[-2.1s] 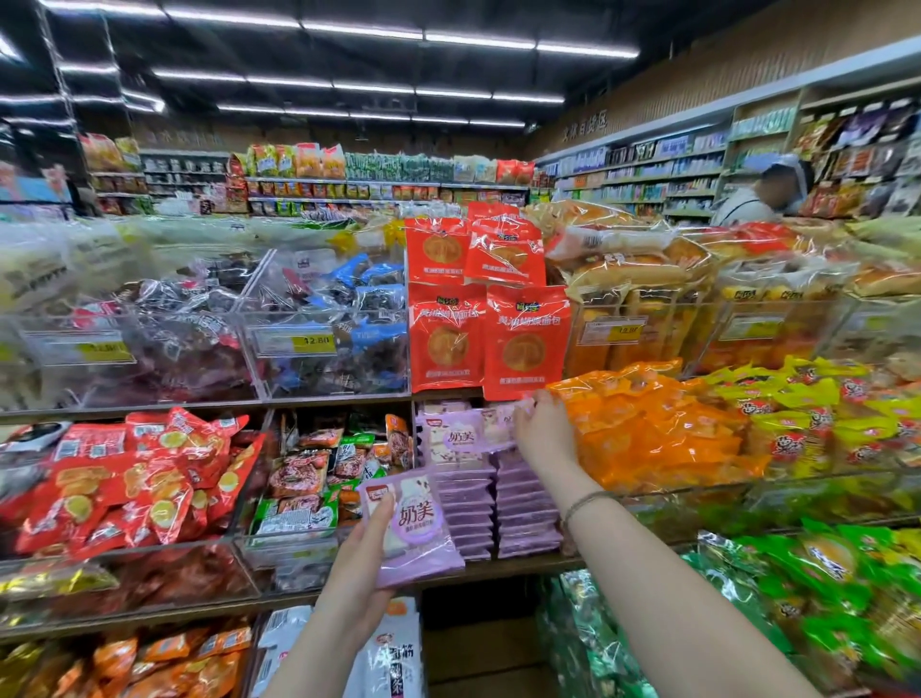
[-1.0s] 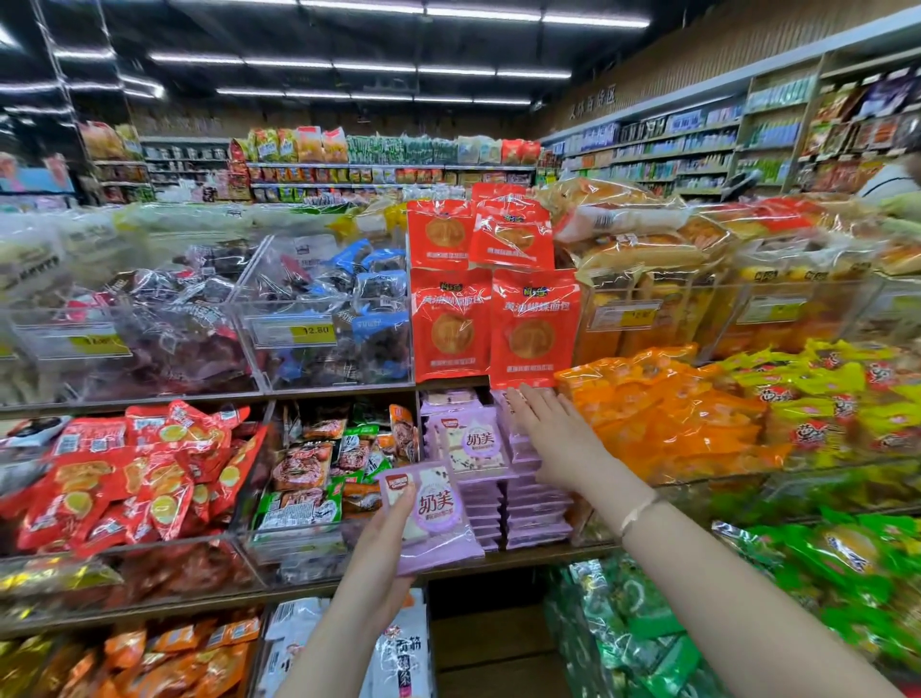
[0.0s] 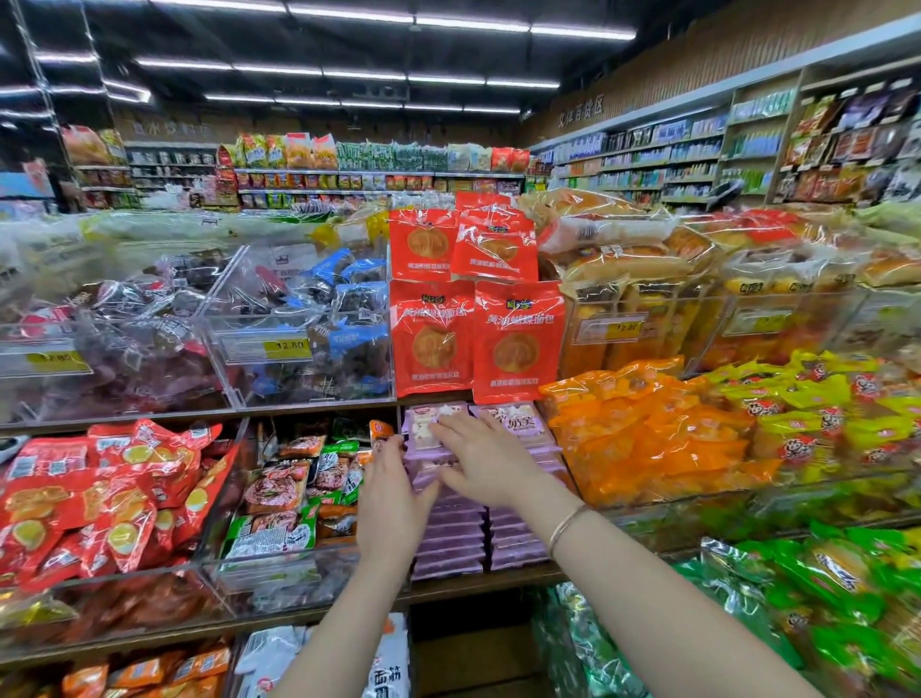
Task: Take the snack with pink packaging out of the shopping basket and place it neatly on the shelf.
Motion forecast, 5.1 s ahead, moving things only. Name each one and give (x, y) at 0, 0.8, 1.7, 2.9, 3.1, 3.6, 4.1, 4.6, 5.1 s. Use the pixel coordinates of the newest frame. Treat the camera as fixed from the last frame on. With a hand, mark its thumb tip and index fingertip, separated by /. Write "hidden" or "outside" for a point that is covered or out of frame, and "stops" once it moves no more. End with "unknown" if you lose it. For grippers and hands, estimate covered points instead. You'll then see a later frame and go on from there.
left hand: (441, 474)/(407, 440) (450, 479)/(407, 440) outside unknown
right hand: (439, 462)/(430, 418) (501, 480)/(503, 404) outside unknown

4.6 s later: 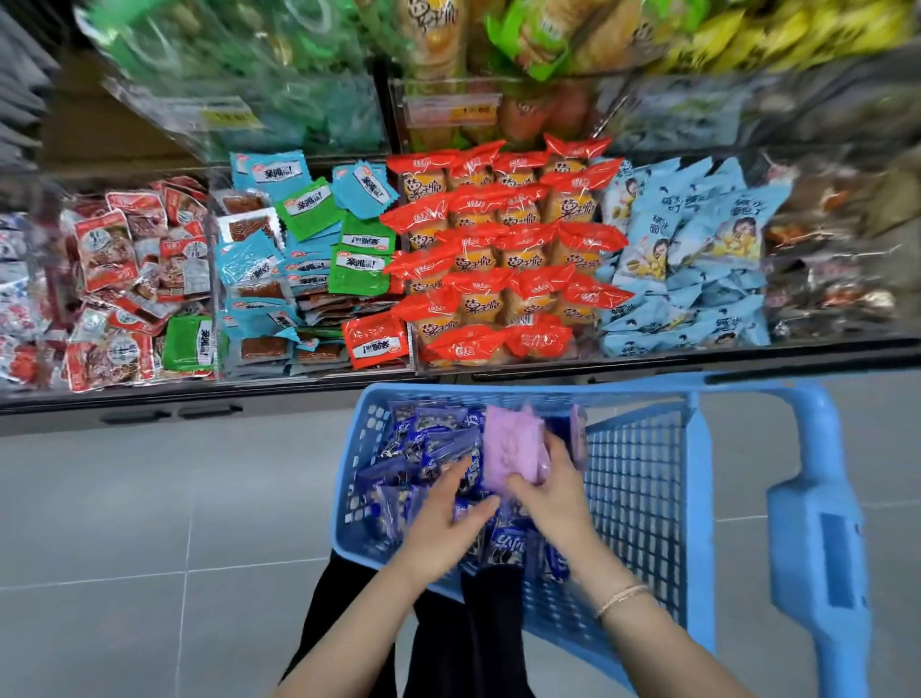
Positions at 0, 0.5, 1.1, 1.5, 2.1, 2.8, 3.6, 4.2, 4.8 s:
bunch of pink snack packets: (512, 448) (460, 465) (473, 464) (470, 520) (454, 462) (379, 481) (427, 465) (458, 524) (378, 513)
pink snack packet: (531, 439) (531, 439) (531, 439) (531, 439) (531, 439) (525, 442) (483, 483) (474, 504) (375, 498)
left hand: (499, 494)/(474, 450) (425, 448)/(455, 439) (495, 494)/(469, 454) (454, 549)/(463, 493) (459, 480)/(454, 468) (374, 492)/(376, 477) (439, 493)/(444, 467) (490, 526)/(472, 491) (384, 518)/(389, 491)
right hand: (505, 479)/(521, 434) (473, 499)/(495, 439) (493, 478)/(487, 498) (484, 544)/(462, 479) (468, 457)/(465, 471) (524, 448)/(526, 441) (485, 497)/(497, 457) (504, 455)/(518, 421) (573, 434)/(575, 433)

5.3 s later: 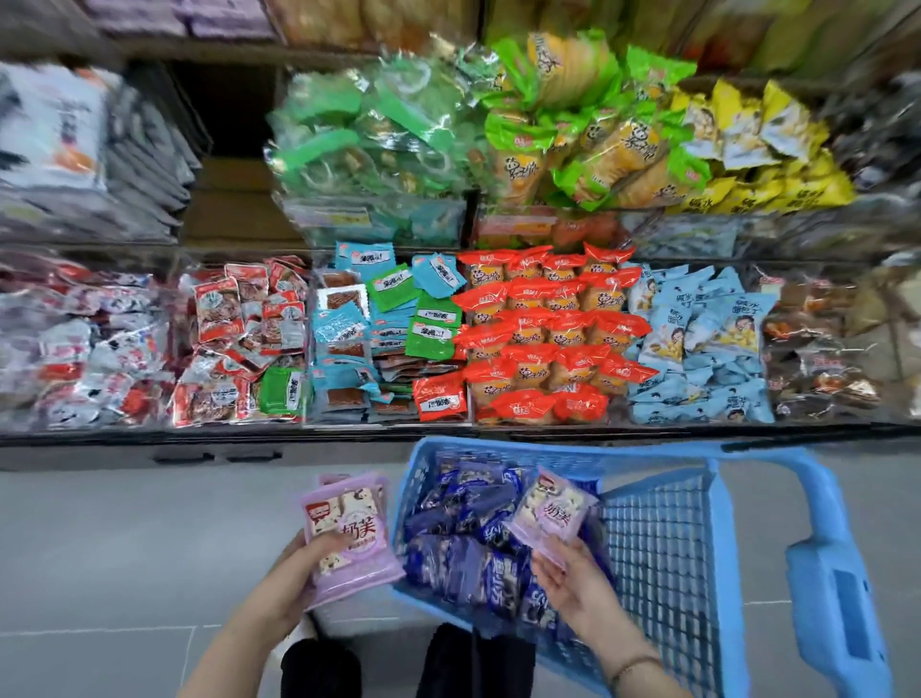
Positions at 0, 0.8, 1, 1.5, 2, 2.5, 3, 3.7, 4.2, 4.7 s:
bunch of pink snack packets: (351, 540) outside outside outside outside outside outside outside outside outside
pink snack packet: (347, 528) outside outside outside outside outside outside outside outside outside
pink snack packet: (551, 514) (285, 372) (234, 236) outside outside outside outside stops
left hand: (358, 555)/(358, 526) outside/(26, 401) outside outside outside outside outside outside outside outside
right hand: (543, 544)/(550, 538) (304, 407)/(302, 391) (251, 263)/(283, 246) outside outside outside outside outside outside outside

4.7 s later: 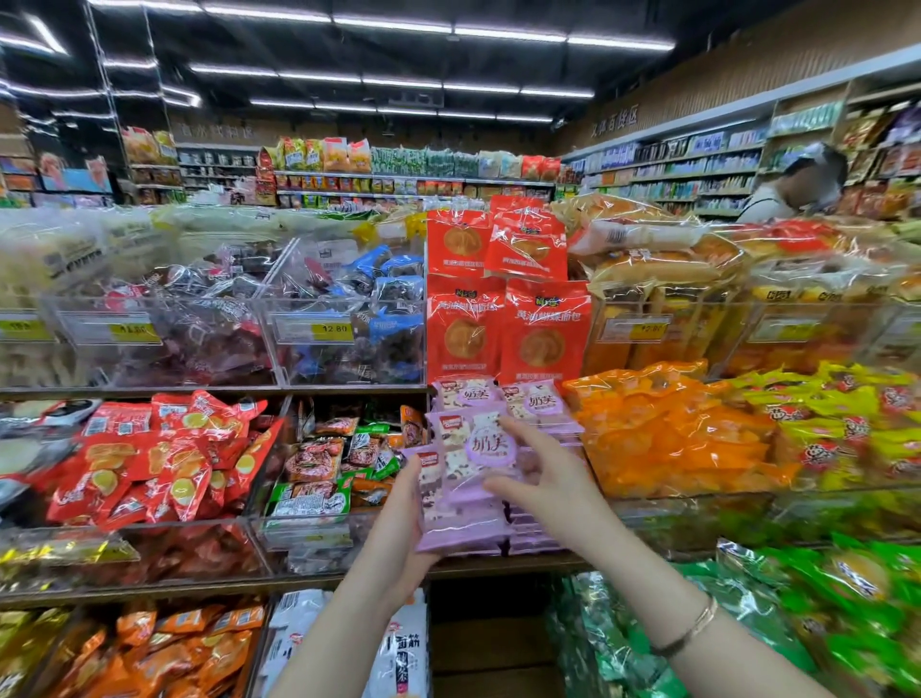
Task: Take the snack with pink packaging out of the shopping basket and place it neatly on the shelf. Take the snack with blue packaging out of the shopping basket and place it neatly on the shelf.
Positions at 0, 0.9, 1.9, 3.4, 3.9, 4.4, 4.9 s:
bunch of pink snack packets: (452, 511) (452, 481) (481, 391) (469, 405) hidden hidden hidden
pink snack packet: (478, 450) (532, 395) (532, 395) (532, 395) hidden hidden hidden
left hand: (422, 452)/(451, 454) (421, 452)/(473, 451) (495, 433)/(467, 358) outside outside unknown
right hand: (479, 474)/(494, 408) (451, 535)/(423, 477) (485, 434)/(484, 362) outside unknown

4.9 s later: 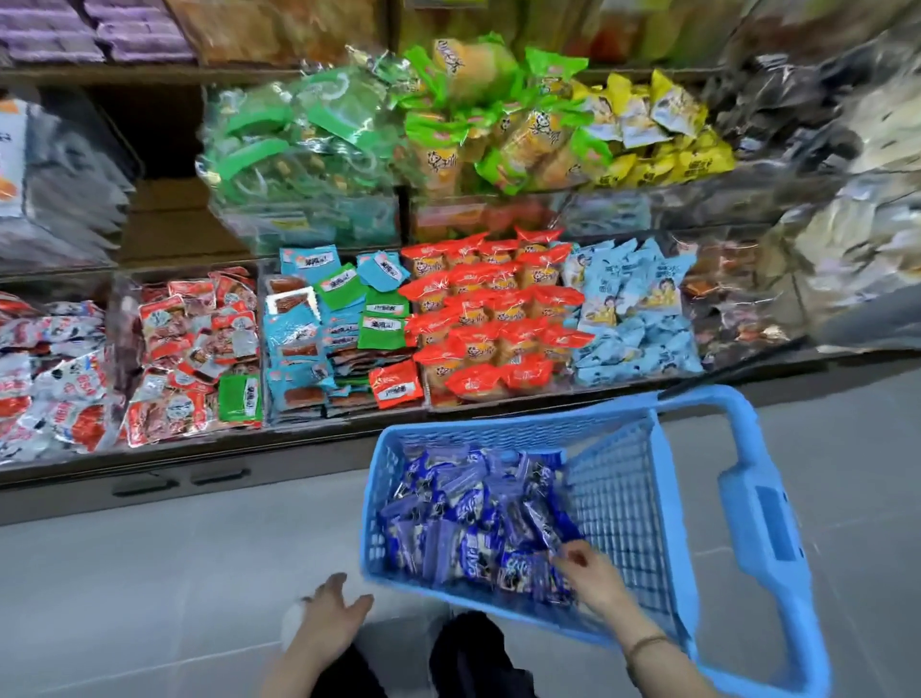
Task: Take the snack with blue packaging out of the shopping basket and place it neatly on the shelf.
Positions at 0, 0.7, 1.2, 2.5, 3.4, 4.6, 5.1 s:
blue shopping basket: (554, 511) (552, 517) (532, 500) stops
bunch of blue snack packets: (538, 521) (515, 516) (520, 491) (421, 495) (368, 493) (377, 503) (373, 504)
blue snack packet: hidden hidden hidden hidden (491, 476) (377, 487) (370, 496)
blue snack packet: hidden hidden hidden hidden hidden (443, 481) (472, 498)
left hand: (367, 597)/(342, 581) (375, 509)/(368, 516) (437, 504)/(427, 488) (422, 507)/(406, 494) (362, 505)/(363, 490) (382, 505)/(367, 489) (375, 511)/(364, 493)
right hand: (559, 562)/(561, 559) (495, 538)/(532, 494) (510, 506)/(528, 469) (448, 495)/(442, 487) (492, 471)/(501, 463) (377, 506)/(395, 468) (472, 511)/(486, 469)

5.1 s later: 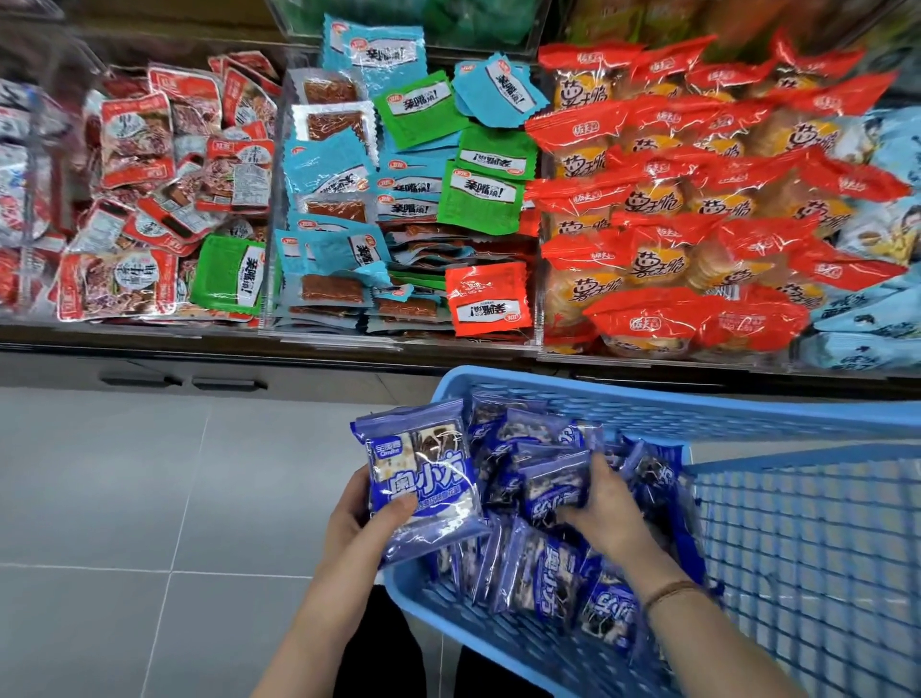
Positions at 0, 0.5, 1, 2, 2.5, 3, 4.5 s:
bunch of blue snack packets: (423, 489) (408, 491) outside outside outside outside outside
blue snack packet: (419, 474) (399, 471) outside outside outside outside outside
blue snack packet: (557, 492) (642, 513) (651, 541) outside outside outside outside
left hand: (426, 505)/(410, 466) (397, 506)/(401, 487) outside outside outside outside outside
right hand: (555, 513)/(582, 454) (653, 512)/(681, 494) (655, 614)/(686, 505) outside outside outside outside

